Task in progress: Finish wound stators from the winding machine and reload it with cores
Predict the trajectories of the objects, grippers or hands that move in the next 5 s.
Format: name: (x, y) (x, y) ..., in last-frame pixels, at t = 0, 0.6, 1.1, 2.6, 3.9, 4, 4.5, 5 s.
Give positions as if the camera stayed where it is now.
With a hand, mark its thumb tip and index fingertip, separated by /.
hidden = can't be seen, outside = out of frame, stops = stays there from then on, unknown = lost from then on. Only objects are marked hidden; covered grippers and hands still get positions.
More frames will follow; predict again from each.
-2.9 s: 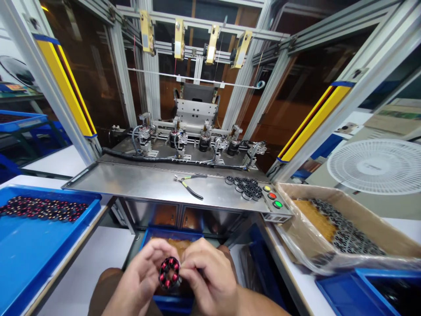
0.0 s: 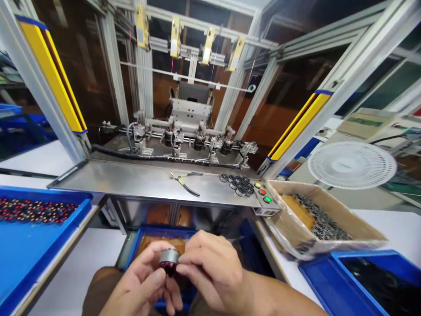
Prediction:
stator with red wire windings: (169, 261) (191, 284) (180, 286) (179, 249) (191, 259) (191, 259) (188, 264) (162, 274)
left hand: (168, 272)/(170, 253) (186, 274)/(201, 286) (171, 268)/(186, 270) (181, 259)/(175, 239) (189, 271)/(189, 245) (191, 272)/(190, 247) (184, 279)/(192, 247) (166, 280)/(164, 261)
right hand: (184, 269)/(180, 272) (212, 286)/(204, 288) (199, 274)/(195, 284) (188, 266)/(185, 279) (202, 265)/(203, 269) (202, 261)/(203, 271) (211, 271)/(214, 271) (194, 205)/(194, 203)

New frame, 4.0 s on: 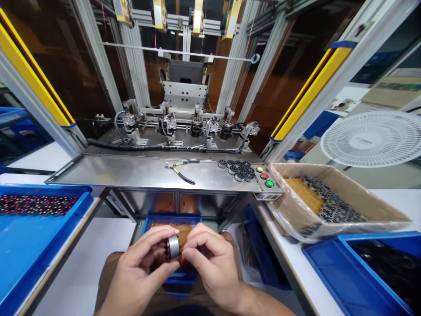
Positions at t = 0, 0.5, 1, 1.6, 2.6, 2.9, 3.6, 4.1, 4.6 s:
stator with red wire windings: (172, 248) (169, 252) (140, 262) (125, 250) (157, 246) (153, 249) (152, 250) (155, 251) (157, 255)
cutting pliers with green-black handles: (181, 169) (181, 169) (181, 169) (178, 171) (186, 276) (181, 279) (180, 279) (183, 276) (181, 274)
left hand: (174, 259)/(172, 235) (167, 265)/(171, 236) (144, 268)/(143, 250) (117, 255)/(119, 242) (156, 254)/(155, 233) (153, 256)/(152, 237) (145, 255)/(148, 247) (148, 257)/(153, 247) (152, 260)/(155, 252)
right hand: (181, 250)/(182, 259) (186, 261)/(194, 259) (181, 193)/(182, 191) (179, 180)/(179, 168) (183, 309)/(175, 257) (181, 304)/(170, 259) (186, 298)/(169, 257) (190, 293)/(174, 257) (185, 292)/(171, 250)

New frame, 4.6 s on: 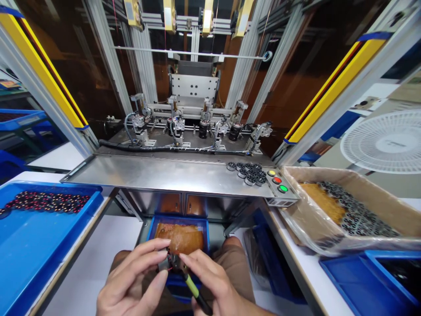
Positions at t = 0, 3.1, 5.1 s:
stator with red wire windings: (166, 262) outside hidden
cutting pliers with green-black handles: (190, 283) (165, 184) hidden
left hand: (161, 267)/(164, 260) outside (321, 166)/(318, 157)
right hand: (194, 302)/(181, 257) (172, 194)/(166, 178) outside

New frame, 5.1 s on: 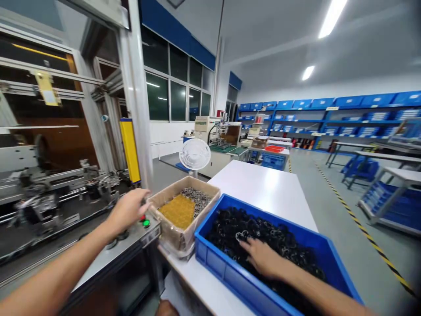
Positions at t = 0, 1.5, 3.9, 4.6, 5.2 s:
steel stator core: hidden (231, 290) (228, 270) (220, 271) (225, 276)
black plastic insulator cap: hidden (222, 301) (195, 295) hidden hidden
left hand: (149, 202)/(148, 195) outside/(212, 282) (209, 298)/(203, 271) (222, 308)/(211, 275) outside/(215, 286)
right hand: (251, 251)/(239, 244) (228, 301)/(220, 293) (259, 225)/(260, 220) (222, 308)/(221, 304) outside/(216, 291)

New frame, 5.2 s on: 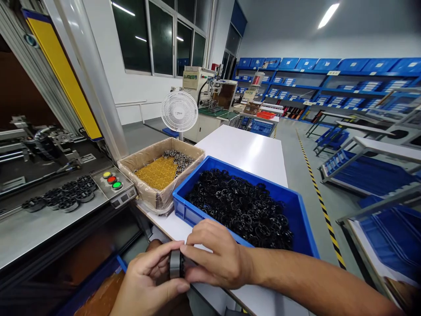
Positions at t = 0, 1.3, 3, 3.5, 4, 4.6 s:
steel stator core: (175, 264) hidden (19, 215) stops
steel stator core: hidden hidden (181, 261) (182, 256) (182, 251) (183, 247)
black plastic insulator cap: (182, 264) hidden (16, 211) stops
left hand: (188, 284)/(183, 245) (124, 157)/(118, 146) (200, 283)/(186, 242) unknown
right hand: (188, 282)/(181, 253) (219, 207)/(220, 205) (201, 269)/(192, 259) (192, 244)/(185, 232) (227, 182)/(229, 177) (195, 257)/(198, 258)

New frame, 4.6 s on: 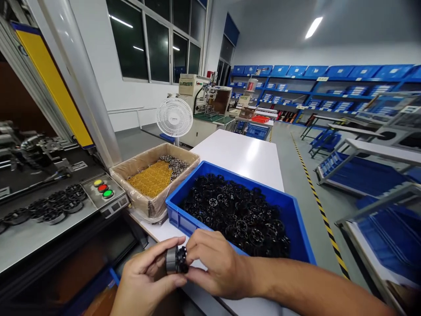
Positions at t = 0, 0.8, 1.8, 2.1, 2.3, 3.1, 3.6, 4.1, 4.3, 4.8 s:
steel stator core: (172, 260) (171, 269) (173, 271) (148, 269) outside outside stops
steel stator core: hidden hidden hidden hidden hidden hidden hidden (131, 228) (109, 273) (160, 272)
black plastic insulator cap: (182, 260) (180, 269) (181, 273) (155, 270) outside outside stops
left hand: (183, 278)/(179, 243) (186, 286)/(176, 250) (183, 285)/(180, 248) (118, 275)/(129, 249) outside (162, 173)/(162, 168) (175, 168)/(174, 165) (133, 233)/(141, 217) (117, 283)/(123, 249) (172, 290)/(168, 252)
right hand: (184, 272)/(187, 272) (186, 282)/(179, 257) (182, 293)/(177, 259) (184, 278)/(180, 226) (185, 254)/(180, 226) (217, 219)/(212, 220) (219, 228)/(212, 225) (221, 212)/(216, 218) (206, 205)/(203, 208) (178, 281)/(171, 285)

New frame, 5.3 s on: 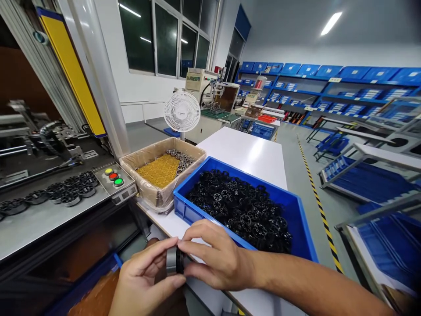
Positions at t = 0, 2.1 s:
right hand: (187, 271)/(179, 247) (220, 187)/(222, 183)

